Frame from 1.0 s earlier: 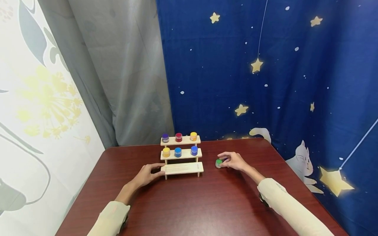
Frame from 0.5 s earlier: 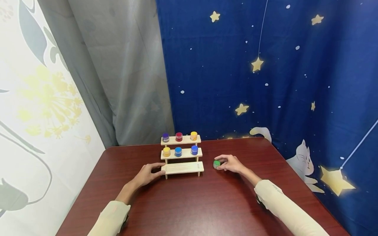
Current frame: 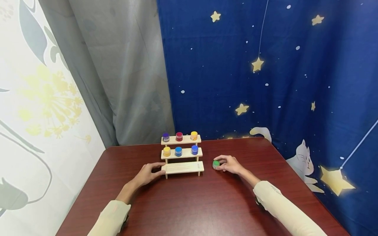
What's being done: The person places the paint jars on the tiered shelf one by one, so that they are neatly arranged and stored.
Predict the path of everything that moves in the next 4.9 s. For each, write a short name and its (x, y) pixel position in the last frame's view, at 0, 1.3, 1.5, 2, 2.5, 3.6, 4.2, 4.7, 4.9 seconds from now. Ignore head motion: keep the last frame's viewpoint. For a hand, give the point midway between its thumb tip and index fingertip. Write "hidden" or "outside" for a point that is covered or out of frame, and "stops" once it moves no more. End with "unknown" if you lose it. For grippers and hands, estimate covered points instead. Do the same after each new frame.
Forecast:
green paint jar: (216, 165) (203, 162) (200, 163) (189, 164) (181, 166) (173, 166) stops
right hand: (212, 165) (199, 162) (195, 163) (184, 164) (176, 165) (169, 166) (178, 166) (185, 165) (188, 165)

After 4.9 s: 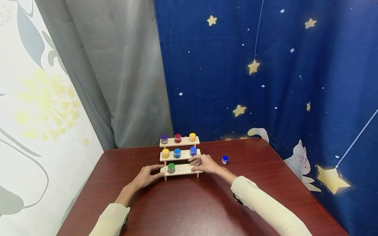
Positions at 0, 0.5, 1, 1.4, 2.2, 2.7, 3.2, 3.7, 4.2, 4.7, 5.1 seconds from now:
dark blue paint jar: (225, 160) (225, 160) (225, 160) (225, 160) (225, 160) (225, 159) (225, 160) (223, 161) (218, 161) (209, 162) (200, 164)
right hand: (187, 166) (192, 165) (202, 162) (208, 160) (221, 157) (222, 158) (220, 159) (218, 161) (213, 161) (204, 163) (195, 165)

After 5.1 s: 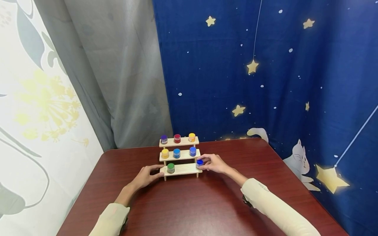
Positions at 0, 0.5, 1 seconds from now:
dark blue paint jar: (200, 164) (191, 166) (187, 166)
right hand: (195, 165) (186, 166) (182, 167)

